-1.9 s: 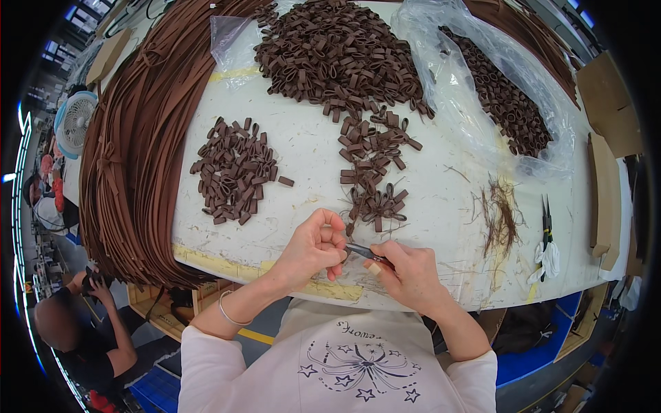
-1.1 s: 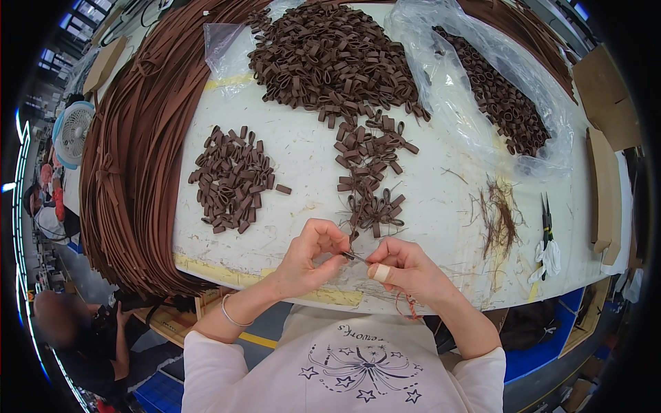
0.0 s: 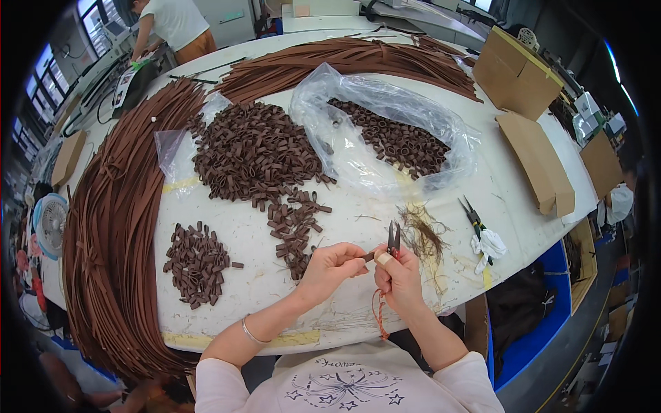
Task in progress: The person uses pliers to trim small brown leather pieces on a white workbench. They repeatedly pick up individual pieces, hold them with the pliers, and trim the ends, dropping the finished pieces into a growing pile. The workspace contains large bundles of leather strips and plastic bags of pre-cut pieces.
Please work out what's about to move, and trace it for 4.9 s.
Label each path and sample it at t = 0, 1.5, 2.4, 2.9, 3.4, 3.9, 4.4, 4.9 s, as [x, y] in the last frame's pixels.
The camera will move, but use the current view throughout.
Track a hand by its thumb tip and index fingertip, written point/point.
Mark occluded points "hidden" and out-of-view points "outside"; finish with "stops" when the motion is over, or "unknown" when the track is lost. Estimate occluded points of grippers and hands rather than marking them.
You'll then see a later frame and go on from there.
red and black thread snips: [393, 243] [403, 264] [395, 273] [414, 275] [426, 251] [413, 259] [374, 260] [361, 252]
small brown leather loop: [369, 257] [382, 251] [383, 265] [387, 264] [406, 262] [348, 256] hidden hidden
thread-linked bunch of leather loops: [301, 266] [301, 266] [301, 266] [301, 266] [301, 266] [301, 266] [301, 266] [329, 255]
left hand: [362, 262]/[365, 255] [377, 240]/[377, 245] [384, 250]/[383, 256] [387, 249]/[385, 254] [404, 268]/[404, 261] [341, 263]/[346, 262] [256, 279]/[255, 268] [313, 272]/[310, 261]
right hand: [382, 248]/[379, 251] [402, 274]/[406, 263] [402, 283]/[398, 275] [400, 278]/[405, 264] [416, 259]/[414, 264] [402, 260]/[393, 272] [366, 262]/[363, 254] [347, 264]/[348, 265]

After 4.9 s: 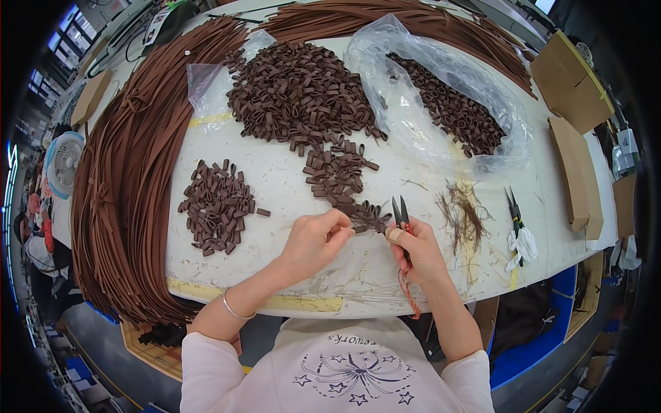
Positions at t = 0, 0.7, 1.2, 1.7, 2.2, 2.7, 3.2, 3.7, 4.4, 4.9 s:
red and black thread snips: [403, 221] [378, 229] [366, 229] [383, 214] [379, 254] [370, 250] [373, 250] [370, 252] [390, 242] [407, 241]
small brown leather loop: [358, 228] [362, 231] [352, 235] [354, 243] [355, 245] [352, 245] [352, 243] [353, 249] [356, 241] [352, 237]
left hand: [347, 233]/[345, 221] [358, 248]/[358, 226] [349, 247]/[348, 229] [352, 250]/[358, 243] [353, 252]/[359, 244] [352, 252]/[359, 244] [351, 249]/[356, 241] [350, 253]/[355, 246] [351, 245]/[357, 239] [349, 233]/[355, 232]
right hand: [386, 231]/[385, 232] [367, 238]/[366, 244] [358, 242]/[361, 244] [380, 224]/[386, 216] [376, 262]/[383, 251] [370, 262]/[378, 243] [379, 256]/[379, 260] [377, 256]/[377, 262] [372, 250]/[378, 241] [393, 242]/[398, 244]

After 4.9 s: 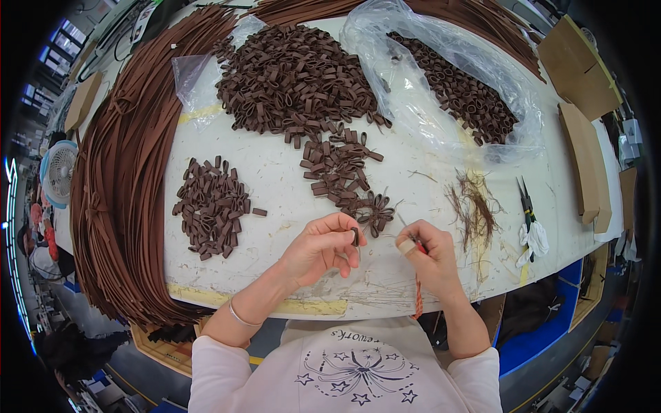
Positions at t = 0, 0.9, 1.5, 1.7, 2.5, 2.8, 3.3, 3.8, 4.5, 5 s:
red and black thread snips: [414, 239] [377, 231] [425, 224] [426, 226] [379, 233] [376, 226] [381, 231] [387, 259] [370, 250] [389, 264]
small brown leather loop: hidden hidden hidden hidden [364, 244] [355, 230] [358, 239] [355, 246] [353, 249] [357, 258]
thread-linked bunch of leather loops: [375, 212] [375, 212] [379, 203] [379, 198] [361, 223] [364, 237] [369, 223] stops
left hand: [352, 233]/[358, 230] [341, 242]/[346, 240] [368, 229]/[366, 224] [374, 228]/[371, 218] [354, 244]/[361, 234] [348, 239]/[352, 225] [352, 246]/[350, 232] [348, 249]/[345, 231] [348, 248]/[347, 230] [353, 255]/[362, 250]
right hand: [400, 240]/[405, 242] [376, 231]/[386, 225] [410, 225]/[411, 229] [409, 230]/[411, 233] [370, 236]/[370, 239] [370, 232]/[371, 221] [367, 238]/[369, 218] [381, 269]/[389, 255] [374, 259]/[379, 245] [385, 273]/[393, 262]

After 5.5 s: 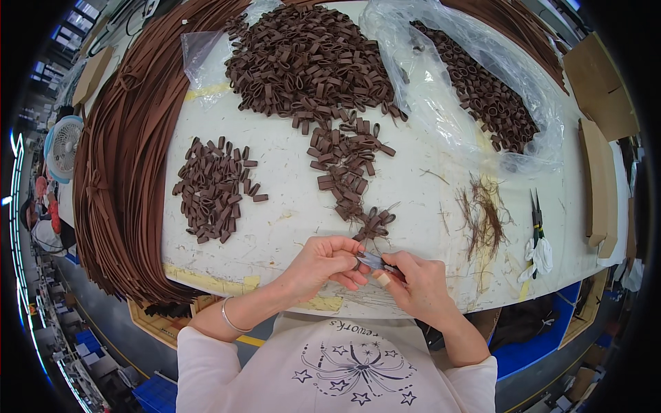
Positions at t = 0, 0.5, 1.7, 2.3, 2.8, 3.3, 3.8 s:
red and black thread snips: [382, 265] [374, 259] hidden [379, 268] [367, 256] [396, 246] [381, 248]
small brown leather loop: [357, 262] [357, 263] [357, 257] [337, 254] [343, 260] [274, 222] hidden
left hand: [355, 260]/[365, 254] [355, 258]/[366, 252] [346, 260]/[356, 231] [330, 255]/[330, 225] [336, 261]/[336, 232] [268, 220]/[276, 201] [328, 232]/[333, 224]
right hand: [379, 274]/[389, 262] [381, 269]/[386, 256] [378, 272]/[381, 272] [369, 279]/[383, 264] [368, 265]/[381, 255] [392, 257]/[407, 247] [380, 258]/[397, 249]

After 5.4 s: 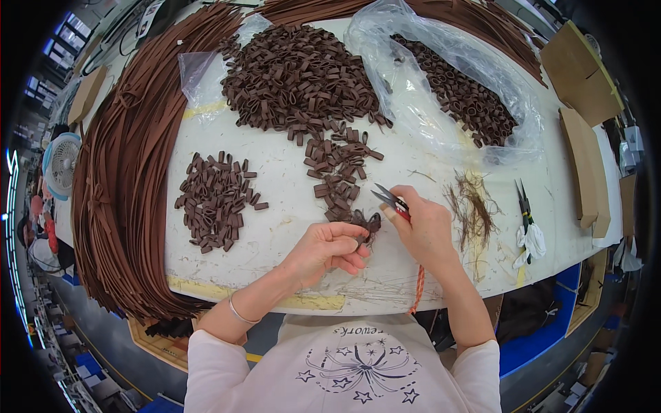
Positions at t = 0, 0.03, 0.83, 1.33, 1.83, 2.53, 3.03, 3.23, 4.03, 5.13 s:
red and black thread snips: [395, 203] [398, 204] [376, 255] [379, 264] [370, 259] [373, 257] [370, 254] [380, 259] [366, 271] [366, 270]
small brown leather loop: [362, 240] [360, 239] [355, 248] [355, 252] [353, 252] [354, 250] [354, 249] [354, 250] [345, 262] hidden
left hand: [354, 242]/[365, 235] [353, 242]/[364, 234] [351, 248]/[361, 242] [350, 254]/[359, 248] [350, 253]/[360, 248] [349, 253]/[359, 246] [348, 254]/[359, 245] [347, 256]/[356, 235] [336, 264]/[345, 235] [325, 242]/[332, 234]
right hand: [388, 213]/[397, 204] [390, 216]/[398, 207] [376, 266]/[384, 251] [376, 275]/[385, 260] [373, 271]/[381, 251] [373, 267]/[381, 252] [372, 265]/[378, 249] [376, 269]/[380, 256] [372, 273]/[373, 278] [370, 274]/[363, 250]

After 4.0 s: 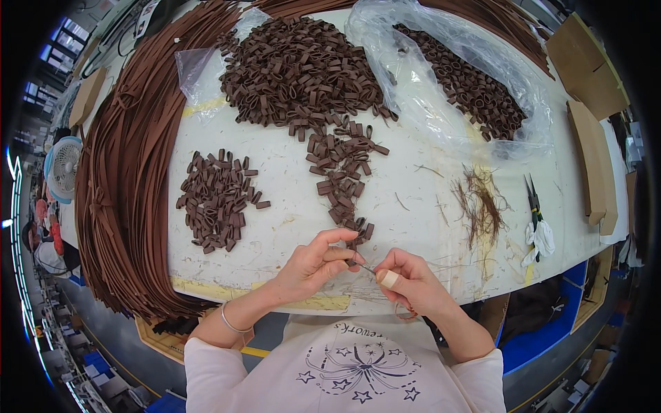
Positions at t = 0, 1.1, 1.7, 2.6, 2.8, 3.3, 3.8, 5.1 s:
red and black thread snips: [372, 271] [373, 269] [389, 232] [393, 268] [392, 267] [382, 260] hidden [393, 242]
thread-linked bunch of leather loops: [359, 231] [359, 231] [354, 263] [370, 223] stops
left hand: [342, 263]/[351, 233] [330, 240]/[337, 232] [364, 241]/[356, 239] [362, 259]/[370, 249] [362, 261]/[370, 251] [362, 262]/[369, 248] [351, 263]/[356, 235] [271, 213]/[272, 210]
right hand: [378, 273]/[380, 277] [376, 272]/[369, 248] [376, 243]/[379, 233] [388, 279]/[395, 264] [386, 277]/[393, 263] [384, 270]/[390, 255] [382, 277]/[376, 276] [393, 253]/[401, 237]

